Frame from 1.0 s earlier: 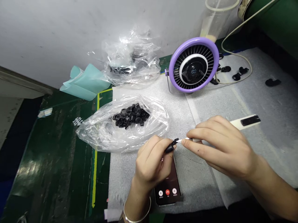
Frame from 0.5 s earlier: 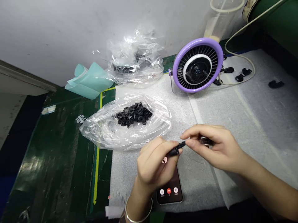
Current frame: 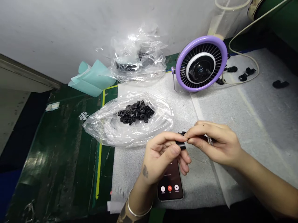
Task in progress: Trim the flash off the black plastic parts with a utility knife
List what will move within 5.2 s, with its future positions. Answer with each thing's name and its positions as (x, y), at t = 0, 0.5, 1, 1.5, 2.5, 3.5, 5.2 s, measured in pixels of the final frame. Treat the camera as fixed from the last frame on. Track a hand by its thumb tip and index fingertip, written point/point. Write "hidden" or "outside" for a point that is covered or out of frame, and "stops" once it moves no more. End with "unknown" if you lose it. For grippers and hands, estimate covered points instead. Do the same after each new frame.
utility knife: (209, 140) (209, 148) (207, 146) (206, 149) (208, 132) (219, 137) outside
black plastic part: (181, 141) (180, 142) (179, 141) (178, 141) (191, 137) (180, 142) hidden
left hand: (179, 148)/(188, 142) (177, 154)/(180, 147) (175, 155)/(175, 150) (173, 153)/(174, 149) (189, 152)/(203, 148) (181, 140)/(189, 136) (143, 122)/(143, 124)
right hand: (188, 138)/(186, 142) (189, 140)/(184, 145) (188, 141)/(184, 145) (188, 141)/(182, 146) (192, 131)/(194, 140) (200, 130)/(207, 142) outside/(292, 137)

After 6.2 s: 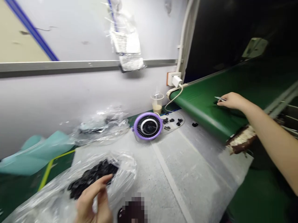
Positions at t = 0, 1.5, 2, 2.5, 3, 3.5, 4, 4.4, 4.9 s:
utility knife: (221, 99) (156, 169) (146, 183) (160, 173) (160, 172) (160, 170) (154, 166) (166, 161) (167, 161)
black plastic part: (217, 103) (128, 184) (133, 191) (137, 190) (136, 189) (136, 188) (134, 178) (137, 180) (137, 180)
right hand: (212, 103)/(214, 102) (146, 169)/(142, 161) (142, 191)/(145, 186) (140, 190)/(150, 188) (140, 187)/(150, 187) (139, 188)/(150, 188) (150, 169)/(146, 167) (149, 182)/(150, 185) (148, 181)/(150, 185)

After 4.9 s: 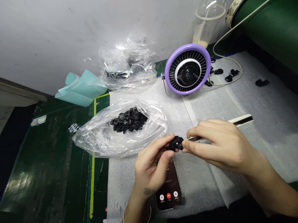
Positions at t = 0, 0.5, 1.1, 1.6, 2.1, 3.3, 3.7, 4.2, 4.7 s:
utility knife: (220, 129) (221, 128) (223, 131) (189, 138) (215, 129) (201, 141) (198, 141) (199, 147) (197, 143)
black plastic part: (176, 144) (176, 145) (179, 147) (175, 145) (167, 146) (172, 151) (172, 147) (171, 145) (171, 143)
left hand: (173, 150)/(176, 135) (173, 151)/(179, 137) (175, 154)/(183, 140) (174, 158)/(177, 142) (162, 149)/(166, 142) (166, 151)/(172, 147) (168, 152)/(174, 144) (168, 159)/(168, 152) (171, 156)/(171, 149)
right hand: (186, 144)/(186, 148) (187, 144)/(188, 149) (188, 146)/(194, 154) (195, 145)/(193, 145) (196, 140)/(184, 145) (181, 147)/(174, 138) (177, 144)/(175, 147) (179, 146)/(175, 150) (176, 147)/(177, 150)

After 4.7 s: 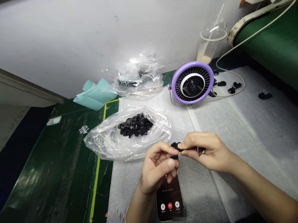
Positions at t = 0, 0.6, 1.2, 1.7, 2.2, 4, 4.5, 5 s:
utility knife: (200, 151) (208, 138) (226, 149) (212, 163) (192, 130) (199, 131) stops
black plastic part: (176, 149) (183, 154) (177, 157) (182, 156) hidden hidden hidden hidden
smartphone: (169, 195) (169, 195) (169, 195) (169, 195) (169, 195) (174, 196) (173, 193) (175, 187)
left hand: (175, 162)/(175, 155) (183, 167)/(192, 168) (176, 156)/(184, 151) (186, 157)/(190, 158) (129, 132)/(136, 132) (170, 201)/(156, 174) (166, 187)/(154, 171) (176, 165)/(157, 154)
right hand: (181, 154)/(181, 157) (187, 137)/(190, 147) (199, 148)/(205, 158) (193, 167)/(178, 172) (182, 136)/(186, 130) (185, 118)/(181, 116) unknown

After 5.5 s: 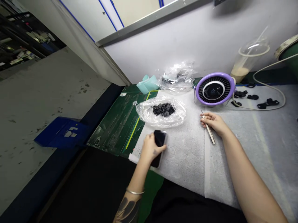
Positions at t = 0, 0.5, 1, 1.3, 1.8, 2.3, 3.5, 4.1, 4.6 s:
utility knife: (208, 128) (208, 130) (207, 131) (210, 129) (226, 130) (237, 129) (245, 151) stops
smartphone: (158, 147) (134, 143) stops
clear plastic bag with black parts and teal sheet: (177, 76) (177, 76) (179, 75) (172, 64) (141, 96) (170, 150) (189, 163) (187, 169) (187, 169)
left hand: (165, 146)/(155, 134) (142, 113)/(134, 106) (178, 69)/(174, 64) (167, 54)/(163, 52) (119, 76)/(113, 74) (156, 150)/(154, 140) (182, 164)/(189, 157) (178, 169)/(172, 171) (175, 162)/(173, 169)

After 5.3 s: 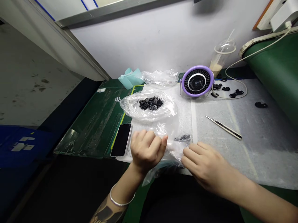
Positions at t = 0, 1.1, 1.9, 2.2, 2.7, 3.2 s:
clear plastic bag with black parts and teal sheet: (171, 152) (181, 163) (201, 140) (184, 117) (165, 127) (192, 113)
left hand: (166, 136)/(158, 151) (151, 124)/(143, 145) (185, 175)/(175, 147) (175, 131)/(158, 110) (127, 111)/(104, 124) (160, 133)/(154, 134)
right hand: (191, 162)/(188, 170) (213, 150)/(206, 146) (253, 87)/(257, 93) (232, 44)/(239, 7) (199, 101)/(206, 114) (233, 126)/(269, 131)

